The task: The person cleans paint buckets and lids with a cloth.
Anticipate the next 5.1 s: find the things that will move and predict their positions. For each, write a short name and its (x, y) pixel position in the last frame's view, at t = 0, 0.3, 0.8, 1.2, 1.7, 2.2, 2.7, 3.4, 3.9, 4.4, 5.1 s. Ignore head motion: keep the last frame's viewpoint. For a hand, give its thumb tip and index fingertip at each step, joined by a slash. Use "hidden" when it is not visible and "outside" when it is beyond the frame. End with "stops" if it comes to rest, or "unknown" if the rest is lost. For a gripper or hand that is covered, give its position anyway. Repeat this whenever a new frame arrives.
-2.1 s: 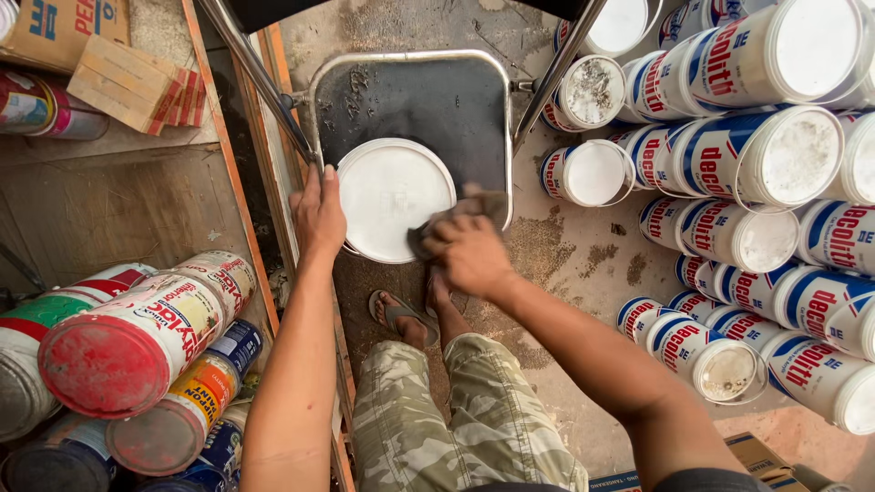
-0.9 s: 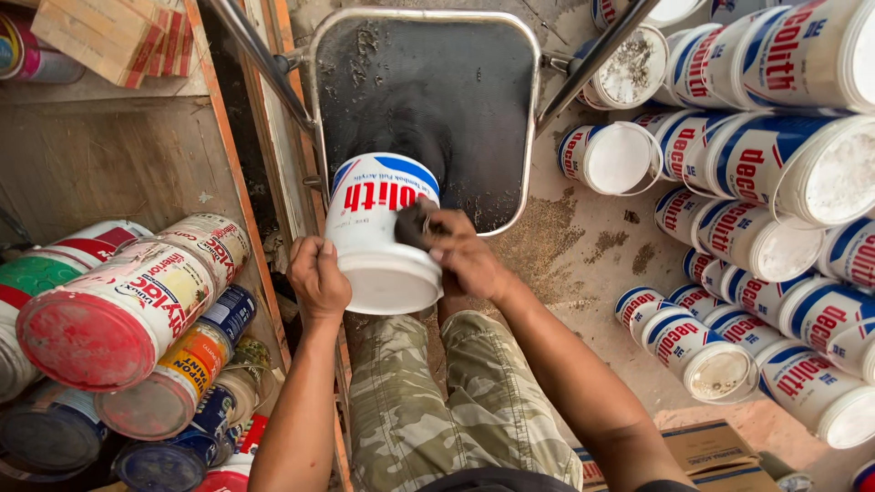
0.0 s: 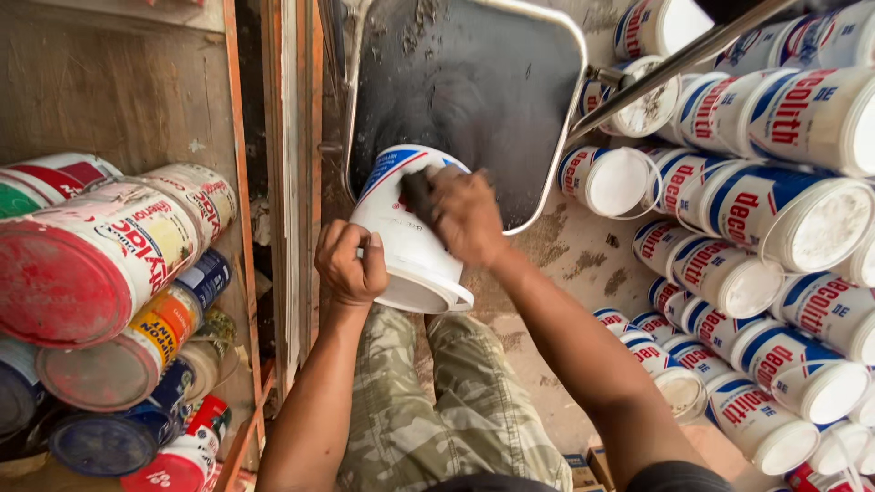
white Decolith paint bucket: (407, 230) (403, 227) (401, 231) (398, 233) (401, 233) (395, 245) (393, 243) (395, 242) (400, 242) (400, 258) (399, 247)
dark brown cloth: (424, 191) (408, 191) (423, 162) (413, 150) (437, 157) (408, 175) (398, 165) (389, 170) (447, 197) (459, 168) (403, 225)
left hand: (375, 241)/(368, 259) (375, 242)/(365, 258) (382, 225)/(373, 240) (377, 242)/(368, 252) (385, 230)/(378, 245) (379, 252)/(365, 258) (381, 233)/(372, 242) (388, 228)/(378, 239) (374, 255)/(365, 263) (377, 269)/(368, 270) (376, 266)/(369, 268)
right hand: (437, 214)/(430, 218) (423, 210)/(417, 216) (437, 184)/(430, 191) (420, 169)/(423, 173) (453, 186)/(447, 193) (352, 220)/(369, 229) (404, 190)/(406, 187) (391, 188)/(395, 198) (392, 226)/(392, 231) (383, 183)/(400, 180) (401, 262)/(392, 247)

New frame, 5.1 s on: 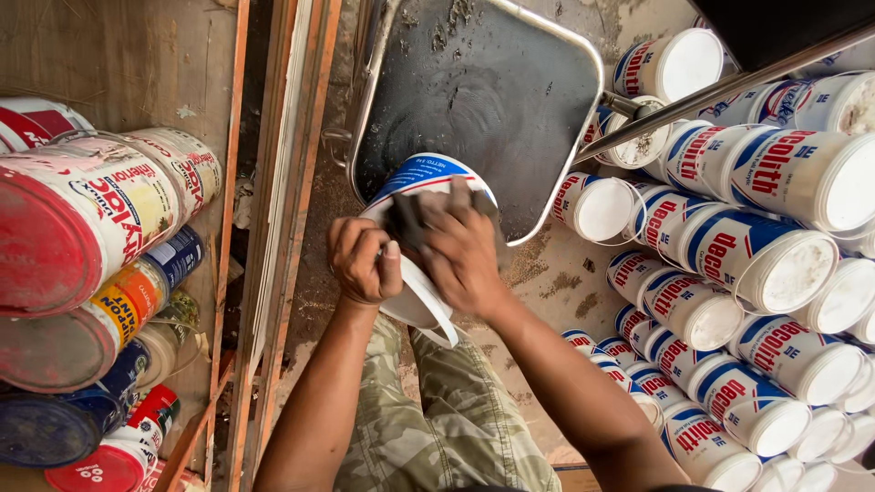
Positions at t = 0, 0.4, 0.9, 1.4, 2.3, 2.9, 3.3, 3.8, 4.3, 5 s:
white Decolith paint bucket: (421, 239) (420, 254) (432, 236) (430, 238) (425, 247) (425, 245) (424, 240) (422, 249) (440, 230) (448, 213)
dark brown cloth: (431, 216) (468, 180) (457, 218) (478, 216) (446, 175) (480, 153) (442, 141) (440, 163) (514, 203) (536, 257)
left hand: (396, 256)/(384, 258) (406, 255)/(389, 256) (419, 239)/(402, 246) (411, 243)/(394, 253) (426, 241)/(408, 249) (427, 244)/(413, 248) (425, 238)/(413, 245) (422, 243)/(410, 250) (426, 213)/(415, 225) (385, 168)/(376, 181)
right hand: (425, 255)/(414, 239) (380, 201)/(391, 209) (451, 258)/(441, 246) (514, 199)/(502, 201) (387, 203)/(391, 217) (411, 170)/(426, 177) (439, 182)/(435, 180) (435, 197)/(439, 201) (498, 219)/(502, 229) (526, 265)/(549, 250)

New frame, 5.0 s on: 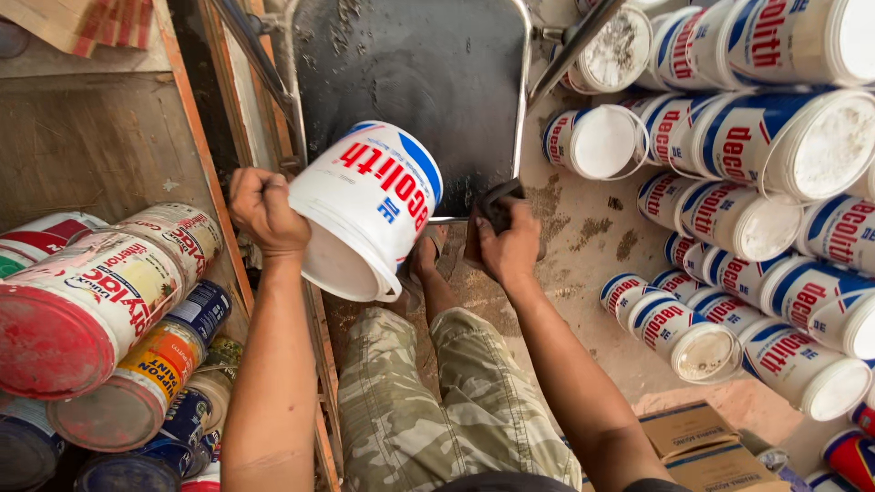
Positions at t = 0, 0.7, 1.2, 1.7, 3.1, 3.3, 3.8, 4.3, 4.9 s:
white Decolith paint bucket: (364, 208) (349, 193) (357, 190) (352, 193) (355, 202) (352, 202) (350, 215) (350, 203) (352, 220)
dark brown cloth: (489, 219) (442, 180) (373, 187) (499, 167) (409, 204) (372, 195) (316, 141) (423, 239) (327, 131)
left hand: (281, 187)/(279, 201) (257, 183)/(261, 189) (268, 168)/(268, 183) (263, 180)/(264, 195) (292, 190)/(282, 204) (289, 192)/(281, 206) (293, 195)/(282, 211) (290, 192)/(281, 203) (302, 208)/(297, 212)
right hand: (482, 230)/(501, 207) (433, 218)/(430, 188) (391, 234)/(357, 221) (530, 164)/(531, 123) (395, 240)/(400, 233) (383, 247)/(385, 222) (305, 165)/(316, 161) (402, 271)/(415, 249) (308, 134)/(327, 135)

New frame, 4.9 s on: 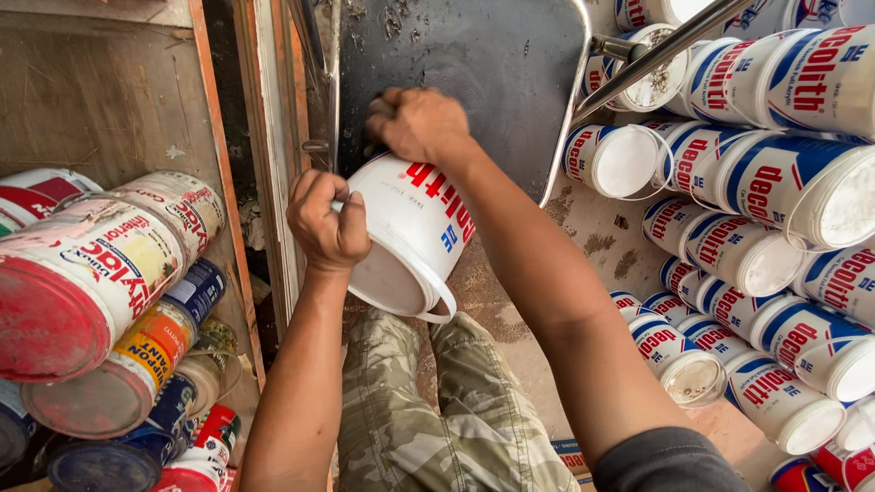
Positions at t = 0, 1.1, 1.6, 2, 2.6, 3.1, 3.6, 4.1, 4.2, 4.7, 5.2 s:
white Decolith paint bucket: (407, 225) (413, 212) (390, 226) (378, 229) (385, 224) (392, 206) (442, 198) (478, 200) (464, 195) (435, 206) (410, 207)
dark brown cloth: (380, 120) (496, 277) (401, 210) (353, 193) (433, 237) (483, 169) (554, 251) (522, 186) (509, 171) (334, 168) (442, 165)
left hand: (356, 206)/(348, 209) (329, 200)/(318, 212) (358, 216)/(342, 230) (342, 212)/(333, 228) (327, 214)/(321, 231) (305, 222)/(301, 233) (394, 196)/(380, 212) (432, 199)/(419, 214) (423, 199)/(411, 216) (402, 212)/(388, 227) (389, 219)/(376, 234)
right hand: (362, 122)/(377, 124) (505, 286)/(504, 261) (403, 231)/(395, 199) (289, 175)/(311, 176) (436, 282)/(439, 245) (493, 194)/(492, 174) (604, 254)/(606, 252) (513, 236)/(529, 210) (508, 227)/(517, 206) (347, 167)/(363, 166) (455, 217)/(451, 179)

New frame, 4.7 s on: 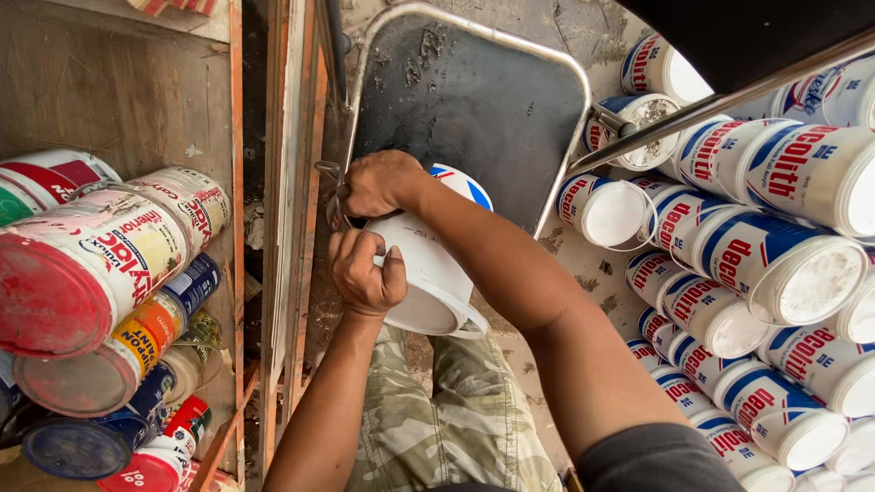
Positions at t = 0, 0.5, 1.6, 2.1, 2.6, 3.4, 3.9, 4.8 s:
white Decolith paint bucket: (427, 253) (411, 251) (408, 268) (408, 276) (407, 265) (454, 213) (467, 213) (459, 217)
dark brown cloth: (342, 202) (438, 218) (404, 162) (348, 236) (477, 185) (487, 198) (455, 280) (487, 296)
left hand: (396, 254)/(382, 266) (384, 261)/(371, 271) (386, 258)/(374, 274) (379, 284)/(369, 299) (378, 273)/(369, 286) (426, 142)/(436, 153) (442, 237)/(438, 210) (396, 272)/(371, 245)
right hand: (354, 203)/(368, 203) (444, 265)/(445, 230) (399, 192)/(402, 186) (355, 250)/(354, 245) (487, 190)/(481, 181) (449, 255)/(489, 212) (448, 327)/(443, 288) (502, 329)/(491, 320)

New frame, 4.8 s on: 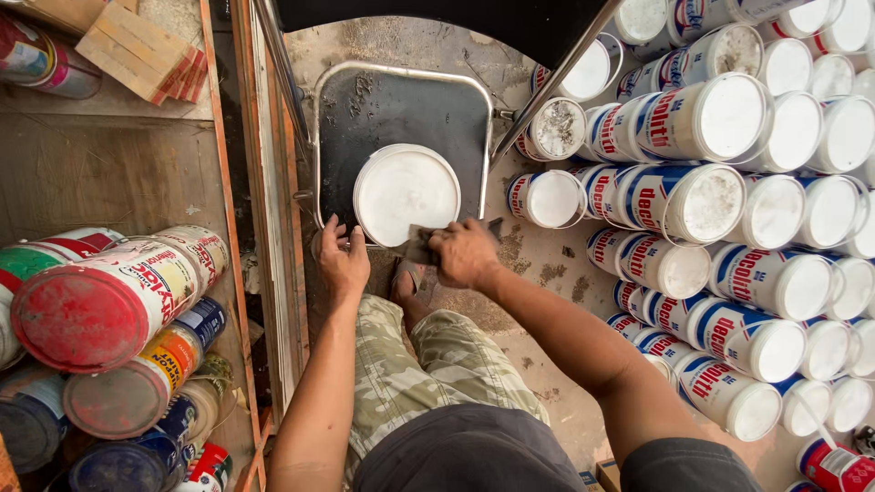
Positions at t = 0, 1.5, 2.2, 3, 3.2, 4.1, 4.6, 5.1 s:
dark brown cloth: (431, 243) (490, 310) (529, 361) (565, 308) (567, 350) (479, 283) (406, 231) (476, 230)
left hand: (359, 238)/(338, 223) (447, 255)/(414, 241) (584, 355)/(586, 283) (535, 268)/(527, 196) (553, 244)/(556, 204) (466, 295)/(478, 268) (388, 267)/(361, 259) (378, 245)/(356, 226)
right hand: (447, 264)/(439, 263) (606, 330)/(617, 316) (566, 338)/(597, 356) (730, 277)/(712, 250) (707, 369)/(658, 314) (468, 251)/(491, 225) (411, 206)/(401, 174) (457, 228)/(442, 202)

